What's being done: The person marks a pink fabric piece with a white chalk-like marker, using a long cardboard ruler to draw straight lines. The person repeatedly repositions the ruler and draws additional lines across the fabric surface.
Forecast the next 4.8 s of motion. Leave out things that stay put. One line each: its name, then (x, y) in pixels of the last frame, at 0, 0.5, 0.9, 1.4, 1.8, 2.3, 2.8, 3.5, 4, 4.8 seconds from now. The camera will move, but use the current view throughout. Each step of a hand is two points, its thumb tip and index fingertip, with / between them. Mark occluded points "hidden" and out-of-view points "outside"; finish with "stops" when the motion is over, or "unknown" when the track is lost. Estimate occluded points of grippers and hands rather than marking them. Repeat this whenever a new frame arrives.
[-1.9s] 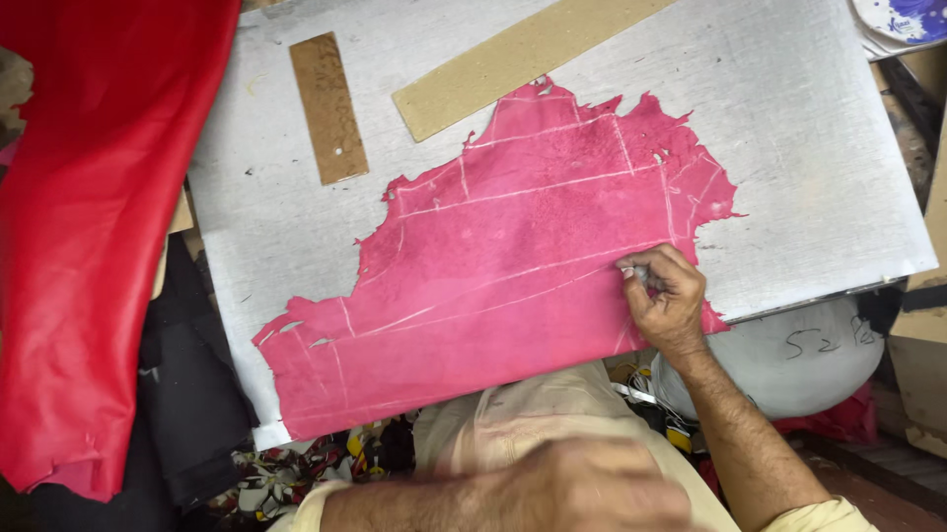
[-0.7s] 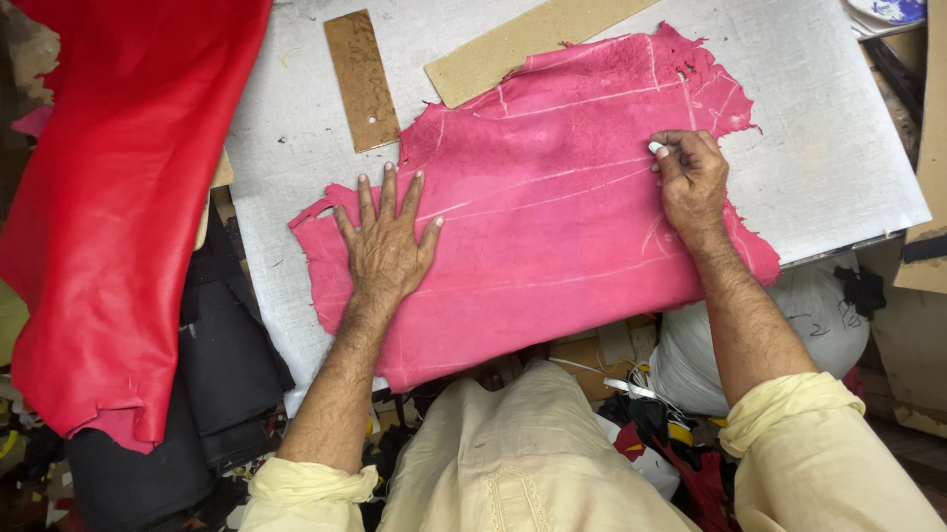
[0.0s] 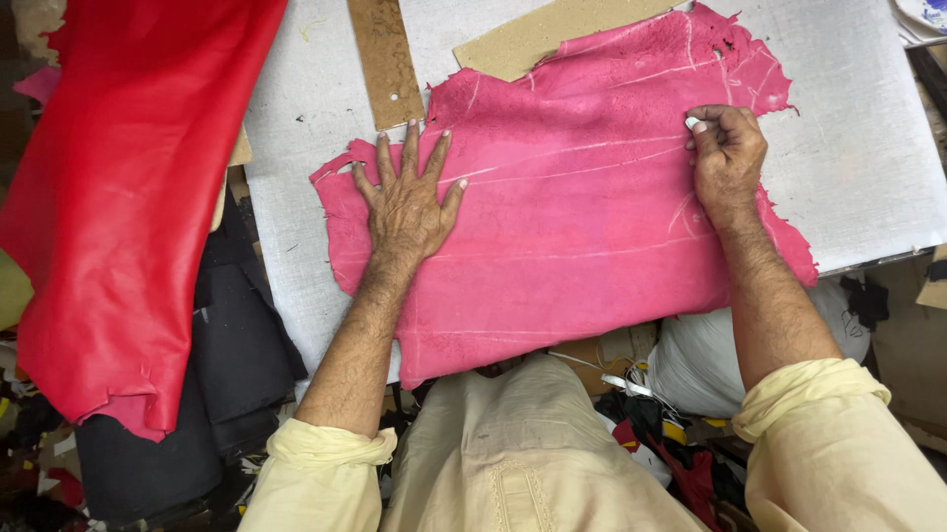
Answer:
pink leather piece with chalk lines: (559, 207) (557, 227) (547, 233) (548, 239) (573, 222) (547, 183) stops
long beige cardboard ruler: (570, 24) (570, 24) (570, 24) (570, 24) (570, 24) (652, 9) outside (634, 219) (622, 218) (611, 221)
small white chalk: (694, 124) (690, 120) (681, 119) (673, 124) (713, 22) hidden hidden hidden hidden hidden
left hand: (472, 178)/(450, 123) (460, 177)/(433, 118) (447, 175)/(424, 122) (468, 241)/(437, 200) (504, 280)/(450, 217) (517, 273)/(460, 210) (492, 269)/(428, 205) (392, 270)/(375, 209) (384, 269)/(385, 195) (380, 271)/(382, 201)
right hand: (686, 99)/(680, 88) (683, 91)/(676, 80) (676, 90)/(666, 79) (675, 101)/(666, 91) (696, 12)/outside (658, 39)/outside outside (642, 206)/(642, 201) (619, 202)/(623, 188) (717, 244)/(703, 198)

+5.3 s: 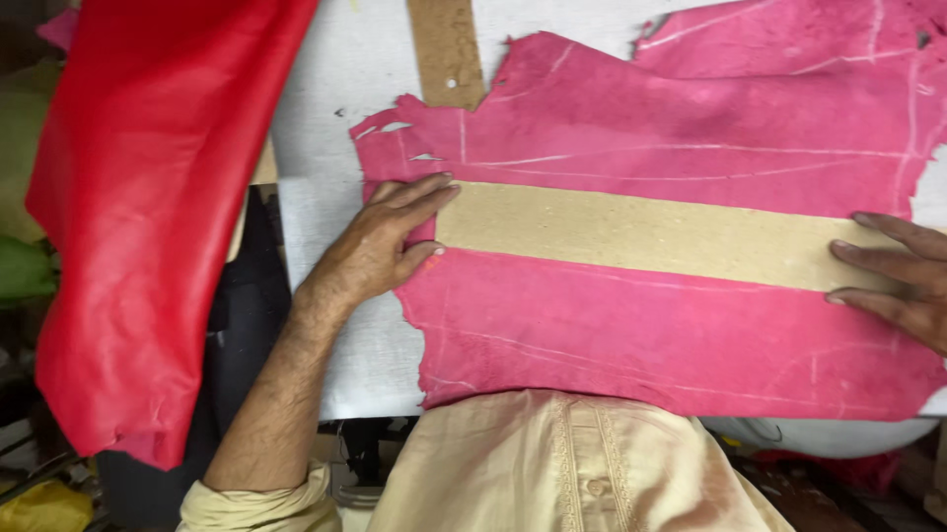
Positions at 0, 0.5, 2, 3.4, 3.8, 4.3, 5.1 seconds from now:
long beige cardboard ruler: (710, 244) (687, 233) (680, 229) (715, 235) (737, 235) (732, 234) (721, 226)
small white chalk: hidden hidden (469, 257) (443, 242) (558, 257) (740, 276) hidden
left hand: (439, 256)/(456, 189) (427, 245)/(454, 187) (433, 222)/(457, 184) (429, 219)/(455, 187) (430, 226)/(455, 190) (433, 225)/(457, 190) (433, 228)/(404, 152)
right hand: (826, 285)/(826, 243) (800, 269)/(795, 228) (475, 263)/(462, 246) (455, 253)/(449, 247) (571, 264)/(565, 264) (757, 290)/(758, 286) (731, 291)/(761, 207)

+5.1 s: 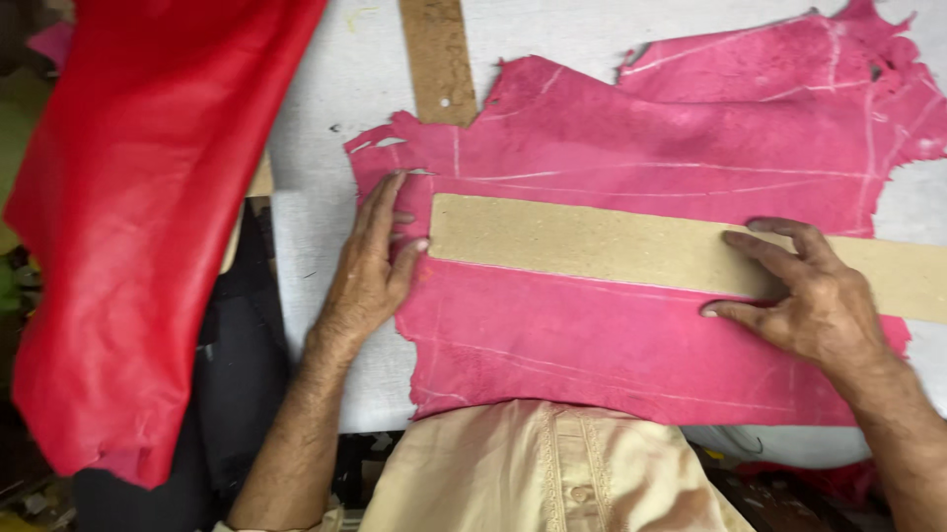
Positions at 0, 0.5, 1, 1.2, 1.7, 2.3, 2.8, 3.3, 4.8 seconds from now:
long beige cardboard ruler: (703, 251) (671, 225) (694, 174) (701, 177) (728, 188) stops
small white chalk: hidden hidden hidden hidden (498, 219) (437, 172) (432, 183) (432, 195) (548, 409)
left hand: (425, 251)/(399, 176) (448, 289)/(346, 213) (448, 288)/(342, 213) (429, 268)/(346, 195) (436, 165)/(409, 127) (427, 172)/(410, 132) (431, 175)/(412, 141) (430, 175)/(413, 149) (383, 142)/(383, 123)
right hand: (713, 313)/(739, 234) (726, 284)/(762, 212) (752, 240)/(792, 176) (759, 227)/(788, 186) (509, 222)/(491, 209) (443, 173)/(443, 169) (438, 184)/(438, 187) (437, 196)/(437, 197) (546, 405)/(547, 418)

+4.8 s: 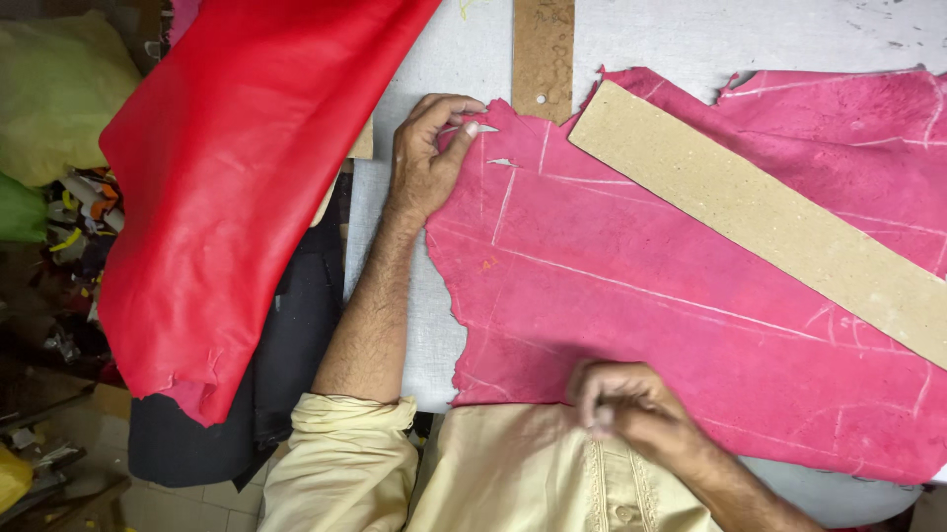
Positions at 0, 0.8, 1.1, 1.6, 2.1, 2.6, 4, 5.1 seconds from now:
small white chalk: (602, 417) hidden hidden (666, 283) hidden hidden (489, 276) (501, 277)
left hand: (476, 128)/(481, 109) (485, 120)/(493, 101) (475, 177)/(470, 151) (458, 260)/(449, 243) (451, 244)/(438, 235) (452, 244)/(437, 236) (471, 246)/(438, 234) (472, 246)/(437, 234)
right hand: (601, 413)/(599, 426) (779, 383)/(794, 415) (785, 386)/(801, 419) (664, 299)/(647, 278) (451, 210)/(433, 212) (457, 205)/(443, 212) (502, 282)/(506, 279) (511, 278)/(516, 280)

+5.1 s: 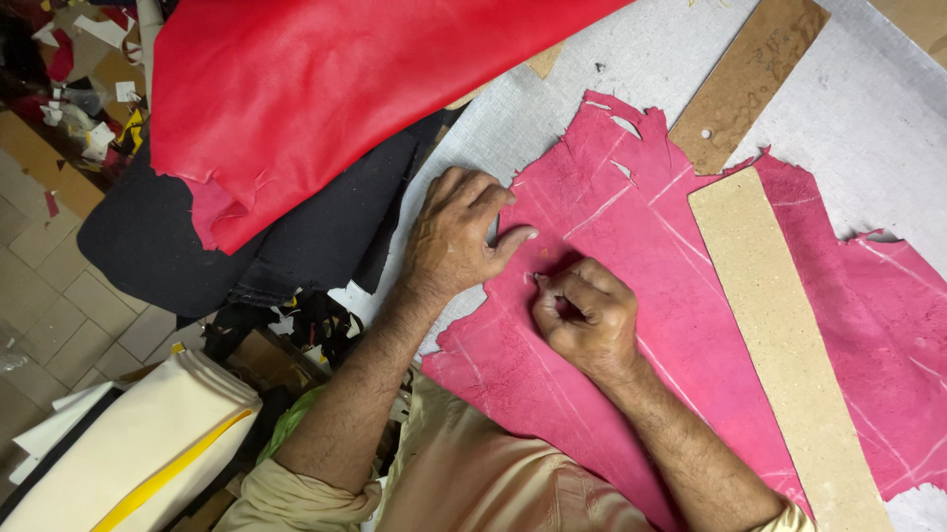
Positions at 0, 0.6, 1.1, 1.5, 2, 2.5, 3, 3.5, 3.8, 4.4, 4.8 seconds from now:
small white chalk: (539, 278) (559, 270) (556, 257) (546, 224) (542, 236) (536, 224) (549, 232) (510, 263) (504, 251) (517, 252) (516, 250)
left hand: (528, 232)/(506, 199) (498, 207)/(506, 185) (505, 215)/(517, 186) (506, 218)/(531, 196) (507, 217)/(531, 194) (505, 217)/(530, 193) (503, 217)/(530, 193) (503, 202)/(522, 180) (509, 202)/(519, 181) (508, 203)/(519, 181) (502, 230)/(521, 201)
right hand: (547, 285)/(552, 290) (570, 278)/(574, 280) (562, 267)/(571, 265) (547, 230)/(555, 229) (543, 244)/(553, 249) (536, 237)/(545, 243) (556, 242)/(564, 248) (521, 275)/(527, 271) (517, 265)/(517, 255) (527, 268)/(527, 256) (524, 261)/(527, 249)

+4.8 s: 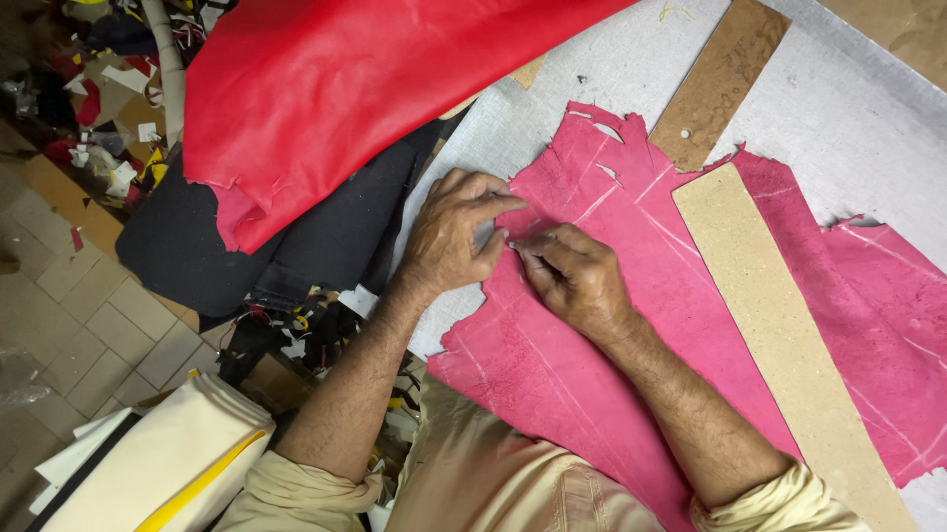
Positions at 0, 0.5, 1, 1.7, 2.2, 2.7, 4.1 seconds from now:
pink leather piece with chalk lines: (681, 319) (681, 319) (681, 319) (681, 319) (681, 319) (681, 319) (676, 350)
long beige cardboard ruler: (784, 352) (784, 352) (784, 352) (784, 352) (827, 454) (820, 454) outside
small white chalk: (516, 247) (514, 256) (526, 250) (683, 458) hidden hidden hidden
left hand: (502, 230)/(518, 202) (502, 234)/(521, 204) (502, 234)/(521, 204) (504, 231)/(518, 205) (500, 240)/(522, 207) (495, 242)/(520, 208) (504, 236)/(505, 218)
right hand: (525, 257)/(526, 246) (527, 265)/(525, 254) (533, 256)/(532, 248) (714, 451)/(696, 456) (822, 522)/(909, 513) outside (881, 504)/(895, 509)

